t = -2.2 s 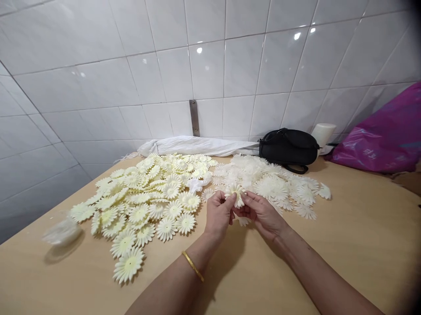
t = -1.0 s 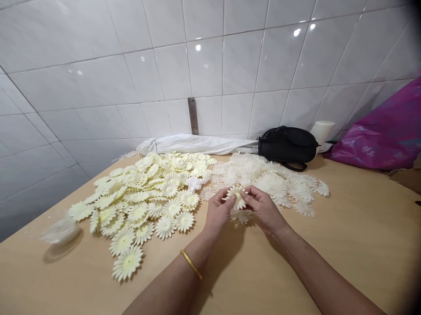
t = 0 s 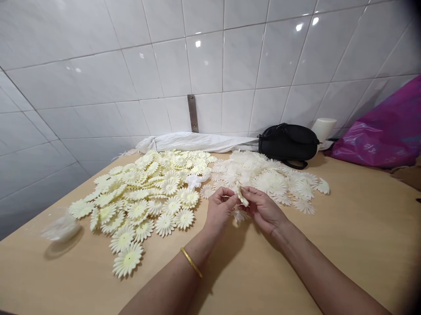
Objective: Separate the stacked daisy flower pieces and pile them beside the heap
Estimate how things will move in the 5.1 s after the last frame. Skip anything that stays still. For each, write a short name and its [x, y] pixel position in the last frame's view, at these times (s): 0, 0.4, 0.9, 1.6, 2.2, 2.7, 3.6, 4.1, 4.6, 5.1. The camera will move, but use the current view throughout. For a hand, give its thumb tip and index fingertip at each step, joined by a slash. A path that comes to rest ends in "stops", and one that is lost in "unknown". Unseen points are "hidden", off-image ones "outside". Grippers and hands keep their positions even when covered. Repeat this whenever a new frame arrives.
stack of cream daisy pieces: [241, 194] [254, 186] [236, 193] [235, 195] [237, 197] [233, 195] [249, 185] [241, 194] [235, 194] [236, 196]
left hand: [240, 197]/[235, 199] [230, 195]/[224, 198] [239, 194]/[235, 202] [238, 187]/[233, 198] [243, 195]/[241, 198] [239, 193]/[233, 198] [234, 188]/[235, 210] [240, 192]/[238, 198] [236, 191]/[233, 204] [230, 189]/[226, 197]
right hand: [241, 191]/[242, 195] [255, 181]/[259, 187] [239, 191]/[239, 196] [238, 191]/[237, 196] [241, 189]/[244, 200] [254, 186]/[256, 188] [250, 182]/[252, 189] [241, 188]/[243, 198] [240, 191]/[242, 203] [238, 194]/[244, 202]

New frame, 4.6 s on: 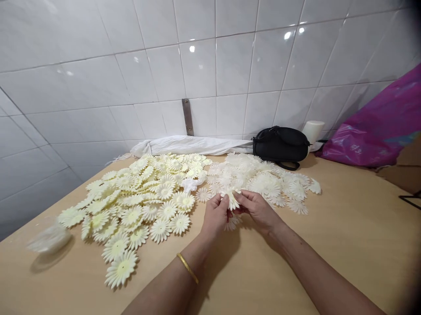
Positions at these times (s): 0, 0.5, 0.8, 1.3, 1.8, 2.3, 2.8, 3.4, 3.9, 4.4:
stack of cream daisy pieces: [230, 197] [230, 199] [241, 188] [227, 198] [227, 195] [230, 197] [244, 184] [231, 195] [233, 195] [239, 197]
left hand: [231, 194]/[229, 207] [225, 192]/[221, 201] [218, 188]/[213, 194] [231, 196]/[226, 203] [231, 193]/[227, 203] [230, 190]/[229, 208] [230, 193]/[226, 203] [230, 196]/[229, 198] [235, 199]/[229, 208] [232, 192]/[233, 204]
right hand: [234, 194]/[237, 206] [233, 197]/[239, 205] [242, 186]/[247, 196] [231, 196]/[233, 205] [230, 196]/[233, 207] [234, 192]/[234, 203] [247, 183]/[250, 191] [233, 194]/[239, 202] [232, 193]/[240, 202] [239, 186]/[245, 204]

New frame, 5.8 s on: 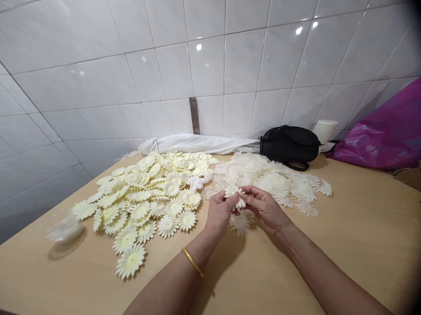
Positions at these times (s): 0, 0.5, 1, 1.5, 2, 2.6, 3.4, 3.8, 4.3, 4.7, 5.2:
stack of cream daisy pieces: [236, 195] [235, 201] [256, 185] [246, 195] [243, 197] [239, 199] [238, 203] [236, 202] [233, 201] [245, 197] [244, 198]
left hand: [241, 192]/[239, 201] [233, 186]/[238, 202] [238, 193]/[235, 198] [239, 195]/[239, 199] [226, 186]/[229, 195] [238, 193]/[234, 198] [240, 196]/[233, 200] [244, 197]/[236, 197] [237, 197]/[234, 190] [241, 196]/[239, 197] [241, 195]/[240, 204]
right hand: [242, 194]/[238, 191] [237, 201]/[240, 204] [251, 185]/[259, 188] [246, 189]/[250, 198] unknown

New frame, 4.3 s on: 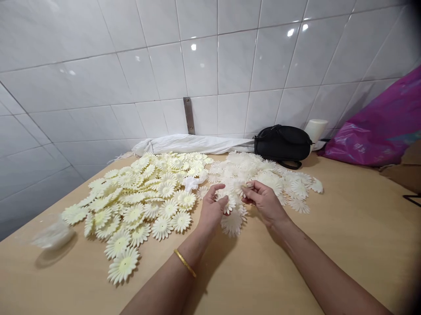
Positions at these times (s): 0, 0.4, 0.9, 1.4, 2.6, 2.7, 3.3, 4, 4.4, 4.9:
stack of cream daisy pieces: [228, 200] [239, 196] [238, 197] [237, 199] [243, 188] [239, 194] [243, 196] [235, 204] [231, 205] [232, 200]
left hand: [231, 196]/[228, 190] [235, 195]/[233, 196] [235, 194]/[234, 203] [235, 196]/[230, 201] [230, 195]/[234, 196] [238, 201]/[244, 201] [228, 194]/[227, 186] [233, 194]/[235, 193] [235, 196]/[229, 200] [233, 193]/[229, 200]
right hand: [242, 186]/[247, 192] [234, 198]/[239, 199] [238, 190]/[242, 195] [239, 187]/[246, 204] [248, 179]/[246, 194] [241, 184]/[240, 201] [238, 192]/[241, 199] [235, 194]/[252, 203] [232, 203]/[245, 209] [236, 195]/[242, 206]

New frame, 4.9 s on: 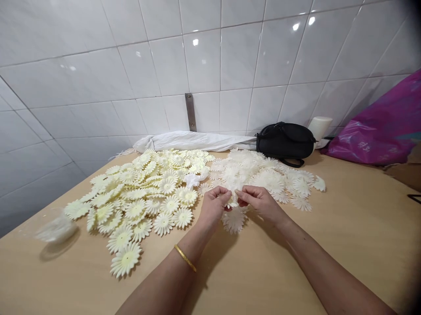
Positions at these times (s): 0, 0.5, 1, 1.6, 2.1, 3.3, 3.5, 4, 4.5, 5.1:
stack of cream daisy pieces: [234, 197] [253, 189] [228, 192] [231, 201] [239, 195] [232, 195] [248, 182] [234, 193] [232, 197] [240, 192]
left hand: [235, 191]/[230, 197] [231, 189]/[229, 192] [228, 190]/[224, 182] [231, 187]/[228, 189] [236, 188]/[230, 190] [228, 182]/[225, 194] [225, 185]/[218, 193] [239, 194]/[231, 200] [233, 185]/[224, 201] [239, 192]/[227, 198]
right hand: [237, 192]/[243, 204] [256, 176]/[260, 185] [245, 183]/[242, 182] [237, 190]/[231, 191] [240, 187]/[244, 196] [238, 191]/[242, 193] [248, 181]/[254, 184] [236, 190]/[238, 190] [235, 192]/[232, 193] [244, 182]/[241, 187]

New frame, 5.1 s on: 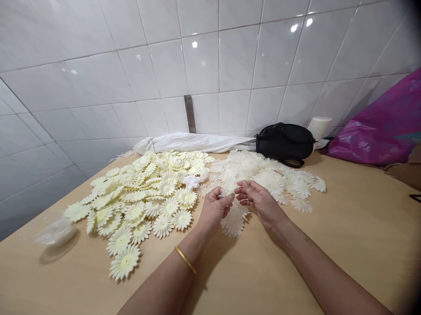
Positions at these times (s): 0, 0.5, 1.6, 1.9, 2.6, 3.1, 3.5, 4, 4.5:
stack of cream daisy pieces: [239, 193] [255, 186] [235, 193] [239, 193] [237, 197] [234, 195] [237, 195] [236, 195] [241, 200]
left hand: [238, 194]/[226, 199] [235, 192]/[224, 199] [235, 196]/[232, 199] [225, 183]/[230, 196] [238, 196]/[231, 199] [234, 194]/[229, 197] [234, 189]/[230, 195] [226, 182]/[230, 196] [238, 191]/[234, 200]
right hand: [243, 183]/[240, 189] [248, 180]/[257, 189] [235, 194]/[233, 188] [239, 188]/[245, 196] [239, 187]/[246, 199] [244, 184]/[247, 191] [239, 188]/[244, 196] [237, 190]/[240, 197] [239, 186]/[245, 202]

